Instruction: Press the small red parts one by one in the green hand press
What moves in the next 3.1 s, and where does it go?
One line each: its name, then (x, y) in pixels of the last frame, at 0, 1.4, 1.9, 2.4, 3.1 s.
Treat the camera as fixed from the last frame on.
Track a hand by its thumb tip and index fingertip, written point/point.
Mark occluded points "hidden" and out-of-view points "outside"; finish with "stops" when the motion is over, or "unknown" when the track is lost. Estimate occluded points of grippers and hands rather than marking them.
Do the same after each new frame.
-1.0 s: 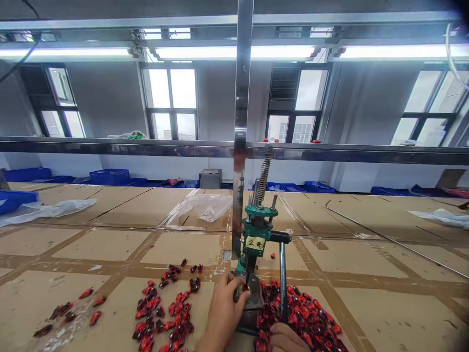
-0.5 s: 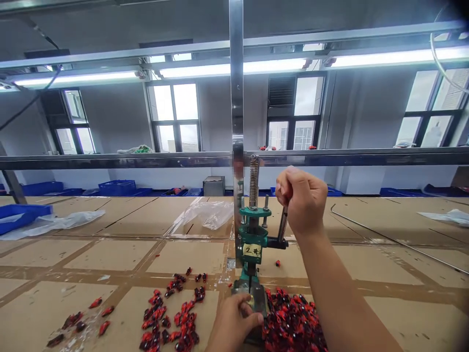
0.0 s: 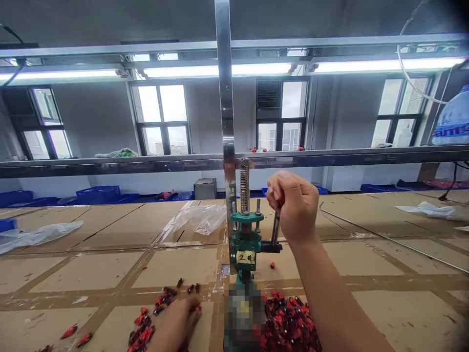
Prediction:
small red and black part: hidden (234, 310) (251, 319) hidden hidden
left hand: (198, 313)/(201, 317) (245, 312)/(246, 303) (255, 321)/(252, 314) (187, 302)/(194, 301) (203, 300)/(202, 292)

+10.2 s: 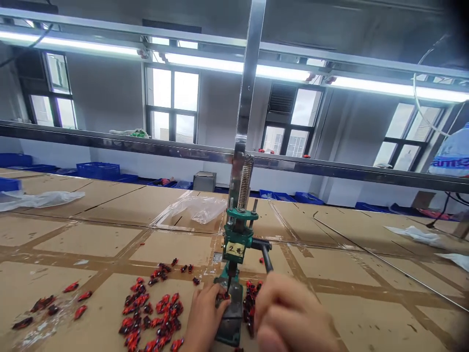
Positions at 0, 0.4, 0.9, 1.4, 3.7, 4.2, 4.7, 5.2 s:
metal press lever with red knob: (268, 266) (269, 223) (272, 222) (270, 219) (263, 258) (272, 224) (267, 224) (273, 222)
small red and black part: (221, 297) (245, 310) hidden hidden hidden hidden hidden hidden
left hand: (223, 301)/(226, 299) (250, 320)/(252, 305) (224, 302)/(228, 296) (227, 299)/(228, 291) (225, 298)/(225, 301) (215, 323)/(215, 315) (170, 337)/(173, 333) (200, 297)/(200, 297)
right hand: (264, 267)/(267, 299) (271, 170)/(271, 196) (277, 170)/(272, 195) (277, 173)/(273, 198) (257, 285)/(260, 316) (274, 177)/(272, 200) stops

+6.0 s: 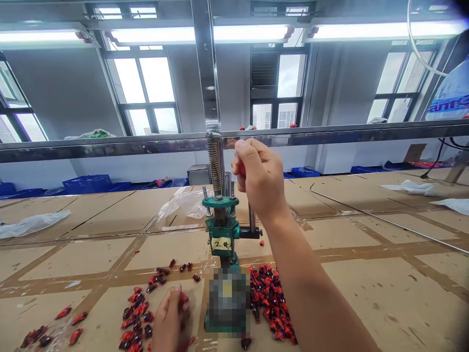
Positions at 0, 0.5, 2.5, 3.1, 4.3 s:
metal press lever with red knob: (251, 209) (252, 205) hidden (240, 213) (241, 214)
small red and black part: (182, 303) (188, 298) (221, 293) hidden hidden
left hand: (185, 285)/(184, 303) (205, 289)/(197, 290) (226, 295)/(227, 295) (158, 342)/(162, 332) (158, 328)/(168, 314)
right hand: (237, 141)/(240, 169) (239, 137)/(240, 159) unknown

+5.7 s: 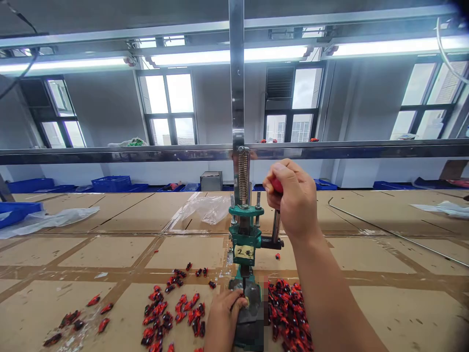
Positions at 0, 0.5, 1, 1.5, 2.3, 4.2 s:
metal press lever with red knob: (277, 219) (276, 223) (274, 227) (273, 231) (284, 225) hidden
left hand: (244, 297)/(246, 293) (244, 305)/(246, 296) (239, 306)/(241, 303) (218, 322)/(226, 318) (229, 299)/(230, 296) unknown

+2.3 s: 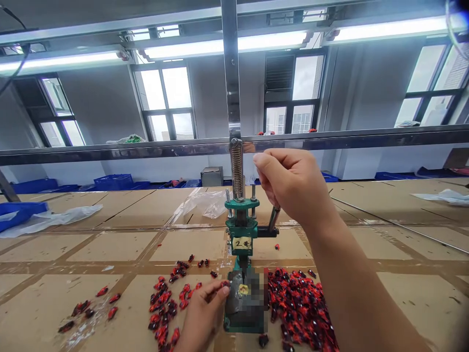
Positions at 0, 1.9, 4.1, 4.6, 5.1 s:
metal press lever with red knob: (275, 213) hidden (285, 211) hidden hidden
small red and black part: hidden hidden (235, 288) (241, 283) (249, 292)

